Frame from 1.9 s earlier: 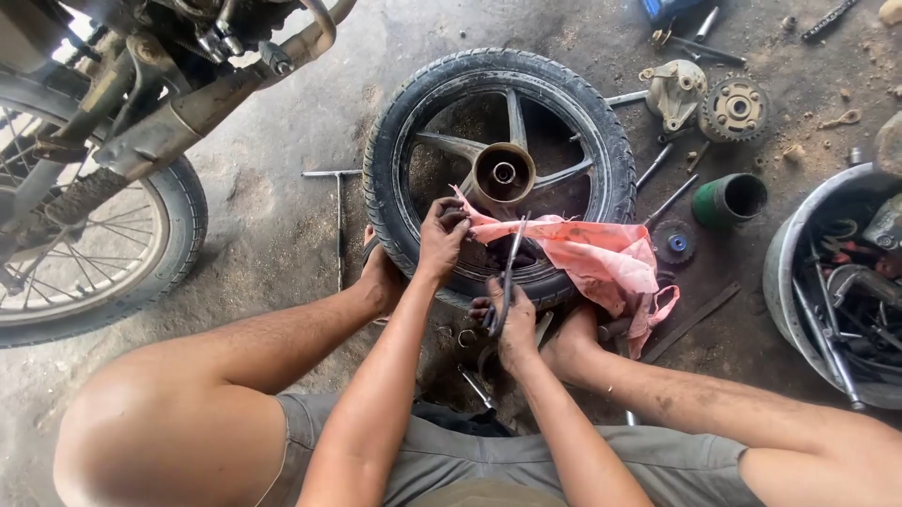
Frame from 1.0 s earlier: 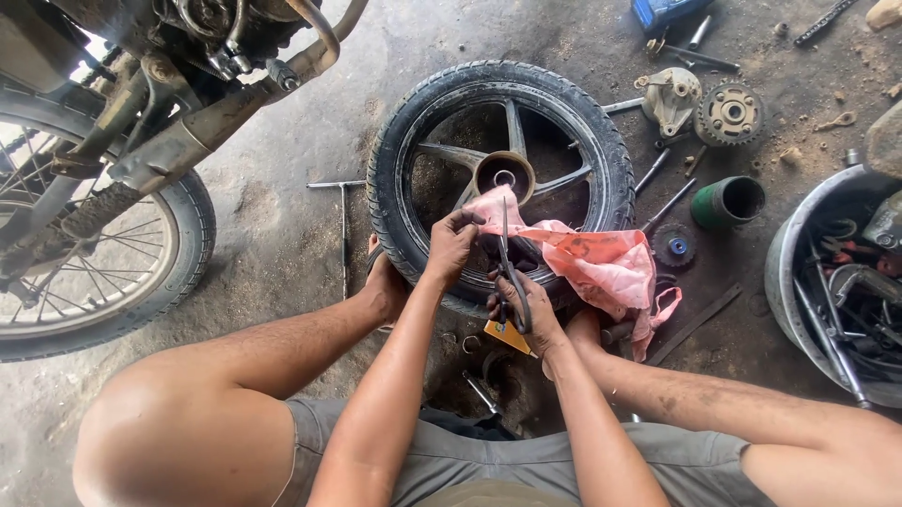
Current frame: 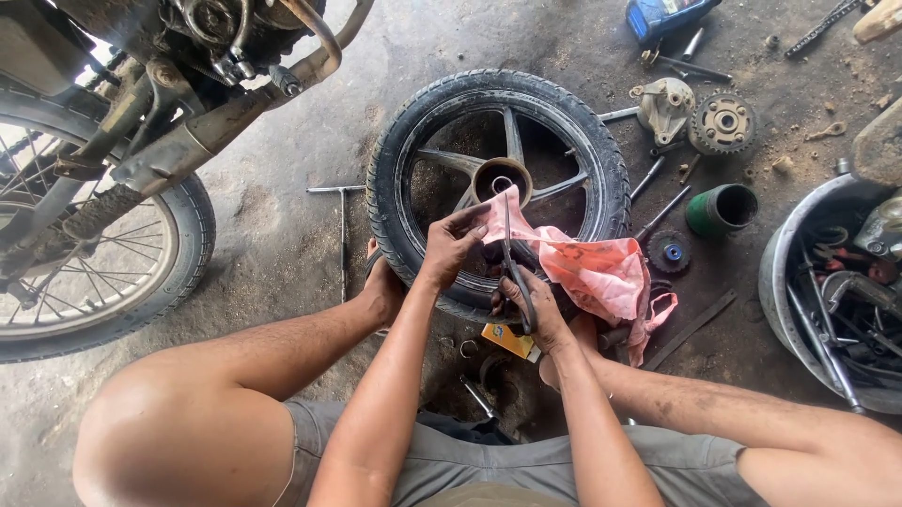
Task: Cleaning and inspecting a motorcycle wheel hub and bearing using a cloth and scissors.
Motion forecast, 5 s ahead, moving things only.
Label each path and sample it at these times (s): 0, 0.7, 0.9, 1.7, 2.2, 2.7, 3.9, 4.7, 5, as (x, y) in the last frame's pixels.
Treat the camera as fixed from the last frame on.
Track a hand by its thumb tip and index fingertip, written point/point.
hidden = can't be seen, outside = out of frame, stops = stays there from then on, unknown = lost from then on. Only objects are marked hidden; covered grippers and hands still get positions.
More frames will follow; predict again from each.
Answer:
black-handled metal scissors: (509, 262) (493, 259) (493, 261) (500, 260) (507, 252) (513, 250) (535, 239) (551, 236) (551, 234)
left hand: (492, 227)/(486, 201) (480, 230)/(485, 175) (483, 229)/(488, 171) (491, 233)/(487, 162) (496, 241)/(489, 173) (505, 243)/(495, 159) (527, 263)/(528, 174) (522, 278)/(544, 196) (495, 257)/(517, 174)
right hand: (496, 277)/(492, 275) (492, 281)/(485, 288) (491, 277)/(479, 281) (492, 276)/(488, 286) (496, 272)/(490, 274) (499, 269)/(500, 275) (522, 256)/(522, 264) (531, 245)/(536, 261) (531, 249)/(530, 247)

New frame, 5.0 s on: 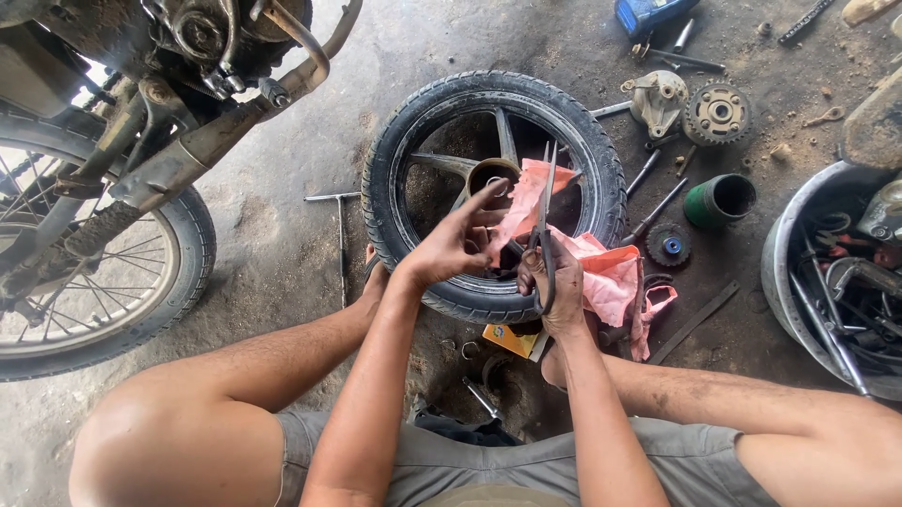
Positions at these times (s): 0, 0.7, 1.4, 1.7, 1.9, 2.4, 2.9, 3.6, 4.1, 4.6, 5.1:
black-handled metal scissors: (543, 232) (510, 246) (504, 249) (501, 252) (502, 254) (502, 257) (678, 239) (656, 224) (610, 263) (573, 254) (494, 271)
large pink cloth: (598, 272) (582, 269) (586, 270) (584, 269) (584, 271) (586, 273) (560, 264) (560, 258) (581, 263) (597, 274) (585, 267)
left hand: (488, 257)/(507, 174) (485, 202)/(482, 203) (491, 221)/(492, 210) (489, 232)/(487, 221) (489, 239)/(489, 228) (486, 240)/(486, 231) (502, 233)/(494, 221) (521, 240)/(515, 228) (548, 246)/(549, 273) (537, 219)/(530, 211) (509, 197)/(497, 179)
right hand: (524, 248)/(522, 246) (502, 274)/(487, 257) (492, 277)/(487, 258) (487, 286)/(492, 274) (489, 284)/(488, 270) (479, 292)/(497, 276) (628, 229)/(655, 221) (585, 228)/(624, 216) (574, 252)/(598, 257) (537, 251)/(561, 248) (482, 282)/(468, 279)

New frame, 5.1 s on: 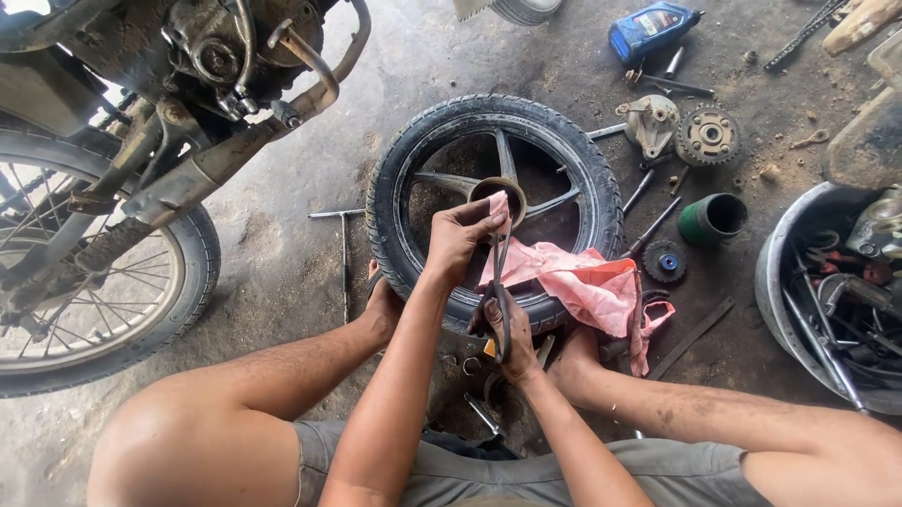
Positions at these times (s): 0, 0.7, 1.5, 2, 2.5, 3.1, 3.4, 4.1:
black-handled metal scissors: (498, 286) (510, 273) (509, 273) (512, 271) (509, 270) (512, 269) (510, 273) (467, 353)
left hand: (512, 215)/(500, 197) (524, 224)/(506, 201) (502, 215)/(477, 180) (512, 221)/(506, 177) (506, 220)/(495, 169) (503, 217)/(487, 162) (500, 216)/(483, 161) (474, 215)/(467, 185)
right hand: (486, 297)/(472, 294) (496, 287)/(491, 286) (493, 290)/(489, 284) (500, 289)/(491, 282) (498, 289)/(492, 284) (494, 290)/(495, 286) (489, 292)/(498, 283) (486, 391)/(490, 349)

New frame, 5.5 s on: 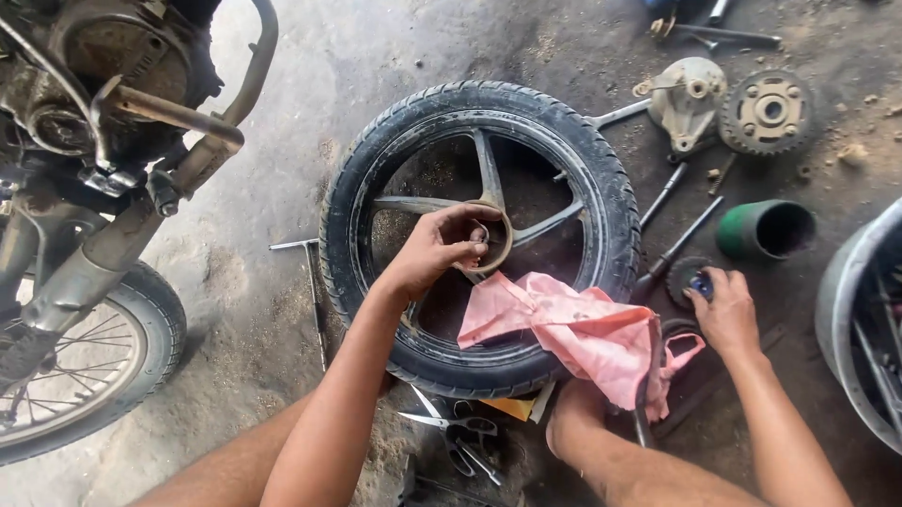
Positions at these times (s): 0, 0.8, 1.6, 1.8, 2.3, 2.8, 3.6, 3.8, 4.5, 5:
small pink cloth strip: (478, 237) hidden (517, 228) (522, 225) (541, 221) (534, 231) (533, 237) (530, 238) (509, 222) (512, 227)
blue-sealed wheel bearing: (699, 283) (511, 236) (534, 230) (536, 233) (542, 236) (550, 237) (546, 238) (544, 238) (523, 227) (530, 228)
left hand: (485, 254)/(500, 219) (490, 256)/(509, 166) (518, 228)/(504, 181) (544, 250)/(519, 198) (549, 254)/(541, 221) (551, 256)/(538, 221) (550, 257)/(538, 228) (550, 258)/(537, 227) (526, 240)/(512, 213) (538, 247)/(518, 215)
right hand: (690, 293)/(705, 270) (505, 249)/(515, 223) (524, 232)/(546, 233) (530, 230)/(548, 239) (536, 231)/(551, 244) (540, 232)/(555, 244) (540, 239)/(551, 247) (540, 236)/(549, 246) (532, 250)/(553, 216) (532, 246)/(535, 237)

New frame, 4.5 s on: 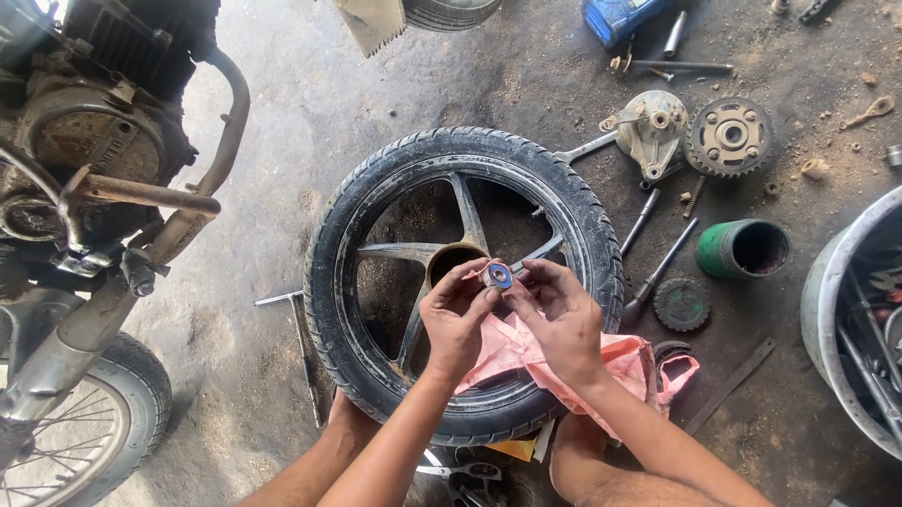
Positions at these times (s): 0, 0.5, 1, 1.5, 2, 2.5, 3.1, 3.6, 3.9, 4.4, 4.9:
small pink cloth strip: (483, 272) (487, 277) (487, 288) (501, 283) (504, 284) (502, 284) (497, 284) (496, 288) (490, 284) (447, 273) (384, 374)
blue-sealed wheel bearing: (498, 276) (503, 277) (506, 277) (513, 276) (519, 279) (519, 279) (511, 279) (507, 281) (501, 275) (444, 259) (374, 354)
left hand: (501, 288)/(486, 261) (513, 296)/(491, 265) (517, 294)/(495, 272) (496, 307)/(508, 284) (519, 297)/(509, 283) (522, 298)/(511, 261) (517, 299)/(497, 262) (518, 298)/(494, 267) (515, 291)/(488, 262) (455, 282)/(425, 251) (394, 381)/(347, 338)
right hand: (508, 298)/(525, 263) (508, 294)/(510, 285) (514, 295)/(510, 286) (511, 295)/(512, 276) (520, 295)/(527, 274) (524, 295)/(527, 275) (524, 298)/(521, 285) (526, 297)/(519, 287) (521, 300)/(519, 287) (605, 382)/(594, 349) outside

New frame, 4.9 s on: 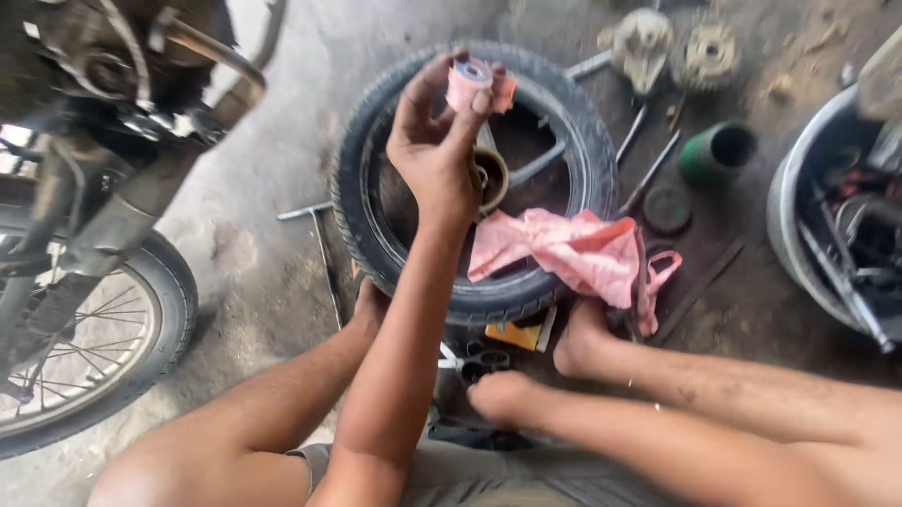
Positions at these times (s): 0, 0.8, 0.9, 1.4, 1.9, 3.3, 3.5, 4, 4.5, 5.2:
black-handled metal scissors: (465, 363) (459, 358) (459, 367) (492, 321) (583, 270) (538, 219) (542, 214) (545, 221) (552, 225) (570, 229)
small pink cloth strip: (476, 93) (409, 137) (402, 146) (423, 163) (456, 213) (552, 172) (555, 171) (554, 171) (551, 167) (568, 179)
blue-sealed wheel bearing: (472, 72) (384, 116) (376, 123) (393, 137) (426, 181) (554, 154) (556, 156) (558, 155) (554, 153) (576, 164)
left hand: (485, 96)/(452, 60) (388, 142)/(360, 113) (382, 145)/(351, 116) (402, 163)/(364, 123) (459, 218)/(394, 157) (566, 173)/(530, 141) (567, 177)/(532, 143) (570, 175)/(536, 145) (559, 173)/(527, 145) (587, 188)/(553, 153)
right hand: (494, 400)/(490, 401) (471, 383)/(473, 374) (468, 387)/(468, 376) (470, 368)/(480, 353) (520, 323)/(533, 309) (497, 260)/(527, 217) (504, 256)/(526, 218) (522, 260)/(533, 225) (527, 261)/(545, 216) (543, 256)/(557, 220)

